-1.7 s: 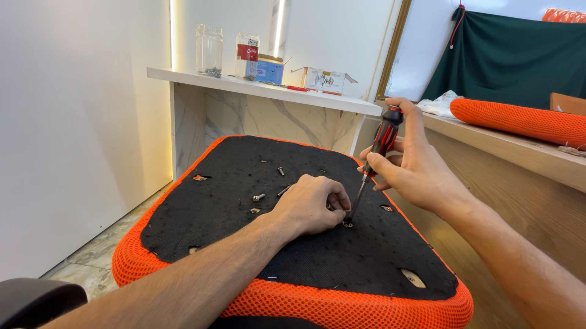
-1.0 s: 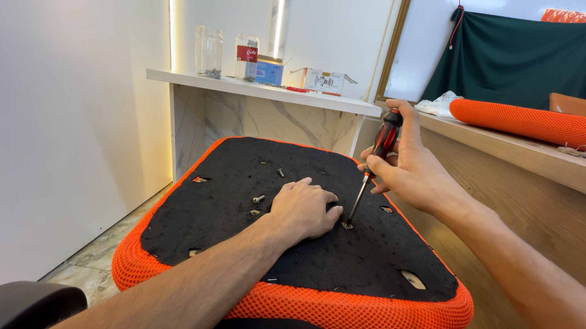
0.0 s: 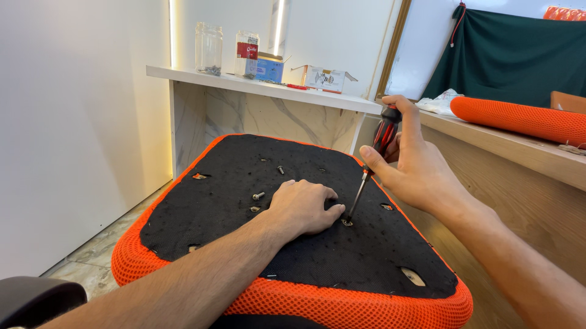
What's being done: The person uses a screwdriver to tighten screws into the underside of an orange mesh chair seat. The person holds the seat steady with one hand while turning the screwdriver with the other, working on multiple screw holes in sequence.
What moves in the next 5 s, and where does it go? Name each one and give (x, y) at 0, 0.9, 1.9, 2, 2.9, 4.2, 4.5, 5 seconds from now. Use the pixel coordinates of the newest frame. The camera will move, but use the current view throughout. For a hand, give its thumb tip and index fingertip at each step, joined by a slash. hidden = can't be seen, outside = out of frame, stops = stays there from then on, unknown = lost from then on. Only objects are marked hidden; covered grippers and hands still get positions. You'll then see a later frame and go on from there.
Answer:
right hand: (370, 156)/(393, 104) (363, 161)/(385, 99) (357, 152)/(373, 91) (364, 159)/(390, 102) (363, 157)/(392, 97) (368, 157)/(392, 103) (364, 154)/(387, 95) (370, 158)/(401, 108)

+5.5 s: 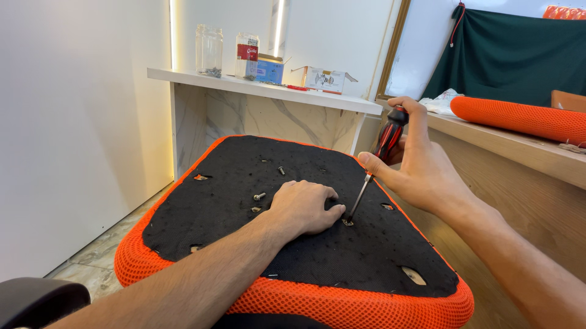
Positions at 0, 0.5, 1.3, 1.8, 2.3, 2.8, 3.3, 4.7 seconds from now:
left hand: (340, 212)/(332, 201) (340, 211)/(332, 200) (337, 210)/(329, 200) (340, 210)/(333, 195) (342, 220)/(353, 200) (337, 219)/(352, 201) (335, 215)/(350, 205) (334, 214)/(347, 203)
right hand: (364, 159)/(398, 101) (366, 157)/(386, 99) (368, 165)/(395, 101) (364, 161)/(394, 103) (369, 153)/(395, 96) (372, 160)/(398, 101) (378, 157)/(405, 108) (375, 164)/(404, 108)

